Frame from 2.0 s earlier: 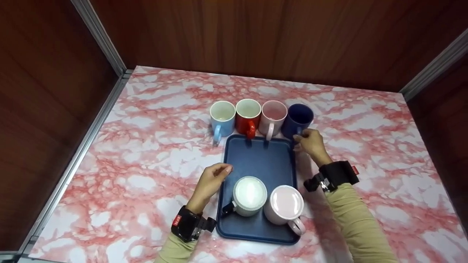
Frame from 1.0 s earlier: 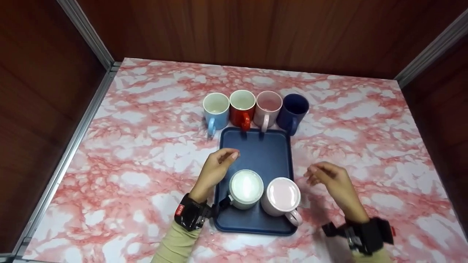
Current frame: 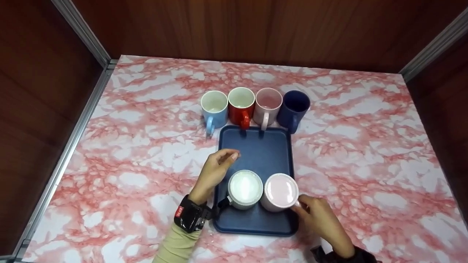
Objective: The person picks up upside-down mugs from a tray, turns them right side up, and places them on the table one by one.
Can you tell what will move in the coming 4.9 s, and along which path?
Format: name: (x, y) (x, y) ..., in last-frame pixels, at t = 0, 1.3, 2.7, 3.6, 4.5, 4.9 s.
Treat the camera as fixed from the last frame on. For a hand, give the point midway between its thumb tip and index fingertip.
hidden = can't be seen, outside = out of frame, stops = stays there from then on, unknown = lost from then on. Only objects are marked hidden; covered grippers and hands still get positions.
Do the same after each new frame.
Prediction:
pink mug: (280, 193) (291, 178) (306, 151) (323, 137) (317, 123) (320, 115)
left hand: (241, 152) (242, 154) (304, 171) (323, 151) (324, 139) (322, 128)
right hand: (298, 206) (308, 192) (309, 173) (326, 180) (333, 179) (337, 181)

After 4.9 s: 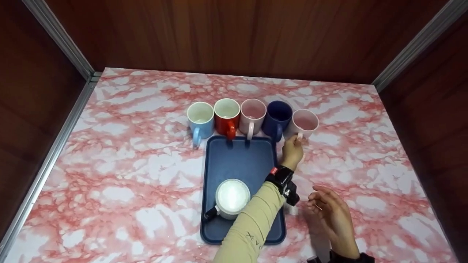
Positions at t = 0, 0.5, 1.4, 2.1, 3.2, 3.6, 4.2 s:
white mug with black handle: (233, 199) (233, 199) (233, 199) (233, 199) (234, 197) (236, 195) (242, 176)
left hand: (305, 137) (309, 127) (296, 159) (227, 189) (225, 209) (228, 205) (233, 190)
right hand: (320, 186) (321, 187) (305, 185) (301, 185) (294, 187) (284, 193) (253, 206)

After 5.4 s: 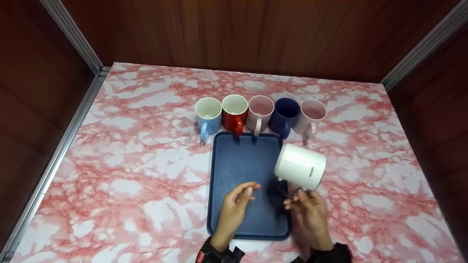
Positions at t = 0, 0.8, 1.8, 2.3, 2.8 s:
white mug with black handle: (301, 167) (333, 156) (337, 130) (338, 122) (335, 117)
left hand: (258, 184) (223, 178) (214, 179) stops
right hand: (303, 191) (341, 173) (343, 144) (344, 134) (340, 127)

